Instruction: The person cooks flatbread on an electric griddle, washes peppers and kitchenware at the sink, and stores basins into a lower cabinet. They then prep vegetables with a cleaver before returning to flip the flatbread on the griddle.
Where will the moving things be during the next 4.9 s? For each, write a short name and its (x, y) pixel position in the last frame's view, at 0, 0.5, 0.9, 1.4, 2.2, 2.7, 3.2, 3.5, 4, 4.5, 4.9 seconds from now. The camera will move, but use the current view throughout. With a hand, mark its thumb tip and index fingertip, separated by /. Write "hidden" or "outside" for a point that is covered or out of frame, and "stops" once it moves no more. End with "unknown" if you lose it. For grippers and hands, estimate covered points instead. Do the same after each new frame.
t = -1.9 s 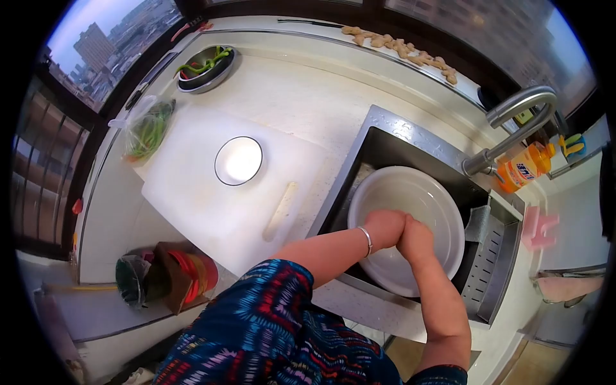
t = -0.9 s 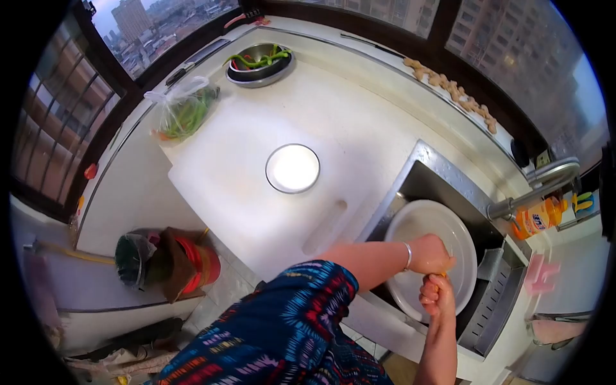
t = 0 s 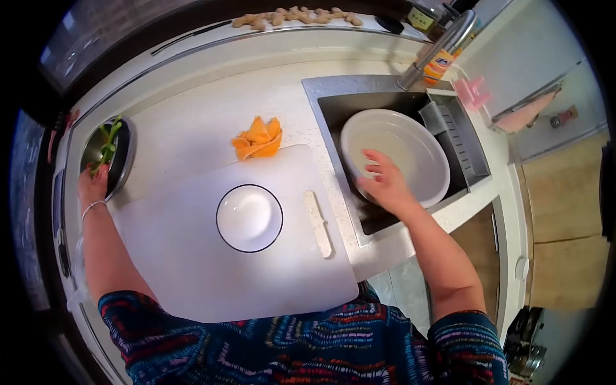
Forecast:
large grey plastic basin: (396, 159) (394, 160) (395, 161) (399, 153) (471, 124) (494, 151) (503, 155) stops
deep steel bowl: (104, 154) (103, 154) (105, 153) (97, 128) (243, 76) (383, 122) (388, 135) (388, 139) (378, 146) (368, 148) (369, 148)
bunch of green and red peppers: (107, 147) (102, 152) (105, 149) (94, 130) (293, 88) (417, 133) (398, 145) (396, 147) (384, 151) (371, 151) (365, 147)
left hand: (87, 167)/(93, 165) (86, 180)/(89, 181) (96, 173)/(94, 173) (84, 162)/(83, 166) (197, 132)/(185, 133) (372, 153)/(364, 135) (372, 156)/(369, 151) (375, 158)/(371, 155) (369, 163)/(364, 163) (384, 174)/(371, 177) (371, 166)/(355, 141)
right hand: (361, 181)/(367, 153) (433, 200)/(448, 187) (437, 189)/(441, 190) (437, 143)/(441, 138) (516, 163)/(520, 155) (525, 187)/(525, 181) (495, 196)/(490, 200) (443, 88)/(440, 85) (427, 76)/(422, 77) (402, 142)/(397, 141) (400, 154)/(395, 153)

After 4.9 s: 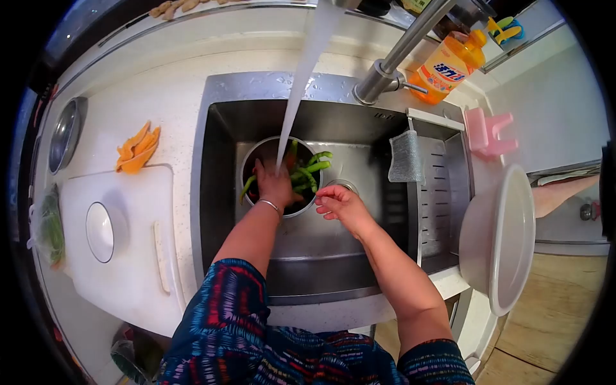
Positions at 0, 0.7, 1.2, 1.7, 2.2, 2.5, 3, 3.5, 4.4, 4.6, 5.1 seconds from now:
bunch of green and red peppers: (294, 171) (293, 164) (278, 155) (293, 185) (292, 177) (302, 174) (257, 179) (238, 184) (240, 186) (237, 183) (227, 178)
left hand: (295, 198)/(281, 160) (300, 193)/(292, 168) (270, 134)/(281, 137) (272, 146)/(275, 147) (305, 165)/(305, 159) (299, 209)/(299, 193) (269, 175)/(264, 168) (249, 176)/(247, 176) (250, 178)/(242, 175) (248, 175)/(241, 174) (240, 168)/(232, 170)
right hand: (322, 198)/(318, 194) (289, 152)/(295, 151) (269, 165)/(273, 149) (314, 138)/(310, 138) (298, 129)/(301, 121) (330, 111)/(325, 113) (302, 146)/(299, 157) (315, 241)/(311, 234) (294, 180)/(308, 167) (282, 183)/(295, 160) (277, 170)/(287, 152)

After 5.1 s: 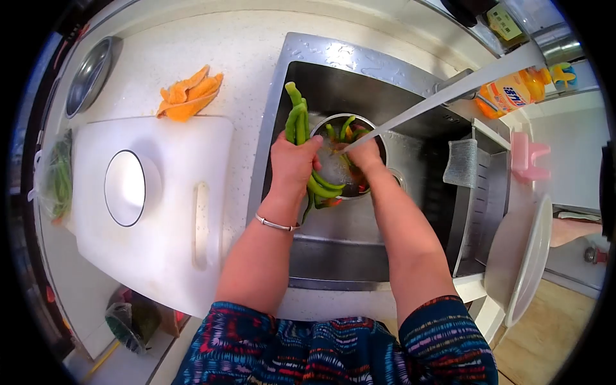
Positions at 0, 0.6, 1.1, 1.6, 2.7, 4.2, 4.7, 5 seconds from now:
bunch of green and red peppers: (302, 146) (333, 150) (344, 156) (335, 156) (325, 150) (350, 155) (359, 152) (332, 165)
left hand: (320, 139)/(309, 138) (331, 144)/(324, 137) (355, 157)/(352, 143) (338, 148)/(334, 137) (330, 147)/(324, 136) (365, 149)/(362, 129) (376, 147)/(372, 128) (345, 150)/(339, 135)
right hand: (338, 147)/(350, 131) (339, 125)/(340, 124) (351, 118)/(345, 115) (348, 162)/(340, 152) (341, 147)/(330, 134) (359, 175)/(359, 128) (398, 151)/(401, 120) (486, 93)/(492, 88)

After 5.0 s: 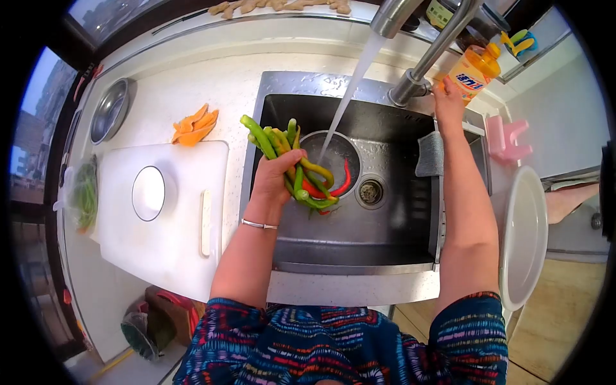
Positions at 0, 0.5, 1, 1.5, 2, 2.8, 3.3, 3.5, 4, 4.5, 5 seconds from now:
orange cloth: (195, 126) (195, 126) (195, 126) (195, 126) (183, 104) (109, 222) (142, 235) (124, 246) (190, 239) (169, 207) (283, 296)
bunch of green and red peppers: (292, 165) (307, 185) (258, 188) (43, 233) (66, 241) (40, 213) (98, 199) (102, 198) (110, 210) stops
small white bowl with dark rim: (149, 193) (149, 193) (149, 193) (149, 193) (149, 193) (149, 193) (149, 193) (149, 193) (159, 189) (180, 101) (177, 103)
left hand: (298, 152)/(296, 143) (317, 171)/(311, 162) (294, 160)/(292, 138) (45, 220)/(41, 213) (54, 243)/(56, 237) (45, 189)/(45, 185) (115, 190)/(110, 179) (122, 204)/(116, 179) (146, 193)/(150, 187) (170, 118)/(168, 128) (156, 110)/(153, 116)
right hand: (433, 85)/(442, 79) (432, 100)/(439, 89) (428, 124)/(443, 106) (205, 145)/(203, 126) (169, 97)/(182, 93) (101, 244)/(101, 231) (141, 247)/(133, 241) (119, 259)/(112, 251) (188, 253)/(177, 236) (154, 217)/(152, 205) (308, 327)/(309, 311)

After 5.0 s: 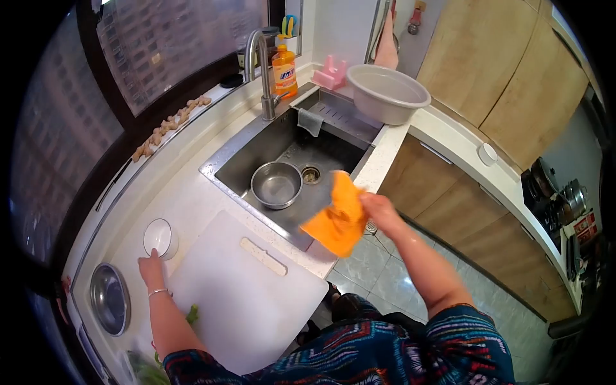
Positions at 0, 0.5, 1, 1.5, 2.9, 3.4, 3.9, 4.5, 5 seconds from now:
orange cloth: (338, 217) (423, 159) (458, 139) (455, 133) (392, 47) (356, 82) (379, 91) (373, 105) (386, 92)
large grey plastic basin: (387, 93) (387, 93) (385, 94) (368, 61) (374, 47) (361, 17) (335, 37) (370, 41) (347, 84)
left hand: (151, 251)/(151, 261) (301, 148)/(296, 150) (374, 88)/(371, 91) (358, 55)/(355, 48) (369, 64)/(372, 59) (364, 55)/(360, 42) (350, 77)/(330, 73) (363, 65)/(357, 56) (343, 94)/(335, 88)
right hand: (361, 196)/(353, 200) (435, 146)/(427, 144) (466, 131)/(459, 130) (464, 125)/(456, 124) (388, 43)/(392, 38) (353, 67)/(340, 65) (375, 85)/(374, 84) (368, 97)/(363, 96) (381, 82)/(380, 81)

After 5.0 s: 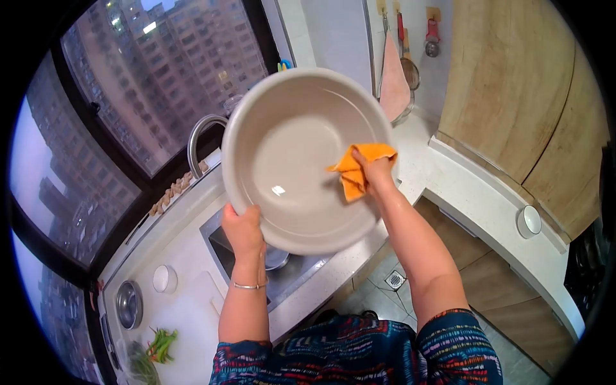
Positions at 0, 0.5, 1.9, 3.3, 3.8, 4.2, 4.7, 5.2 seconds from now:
orange cloth: (360, 167) (288, 209) (372, 139) (316, 149) (348, 185) (291, 215) (409, 166) hidden
large grey plastic basin: (309, 161) (338, 169) (341, 167) (362, 177) (343, 162) (330, 148) (296, 138) (358, 131)
left hand: (253, 205)/(248, 195) (277, 205)/(276, 189) (278, 220)/(276, 210) (290, 218)/(288, 202) (283, 210)/(278, 197) (269, 202)/(262, 190) (228, 198)/(218, 181) (278, 217)/(280, 194)
right hand: (351, 153)/(354, 149) (297, 227)/(298, 226) (375, 128)/(377, 124) (319, 157)/(312, 153) (337, 202)/(346, 181) (296, 235)/(290, 220) (408, 175)/(407, 167) (436, 168)/(441, 150)

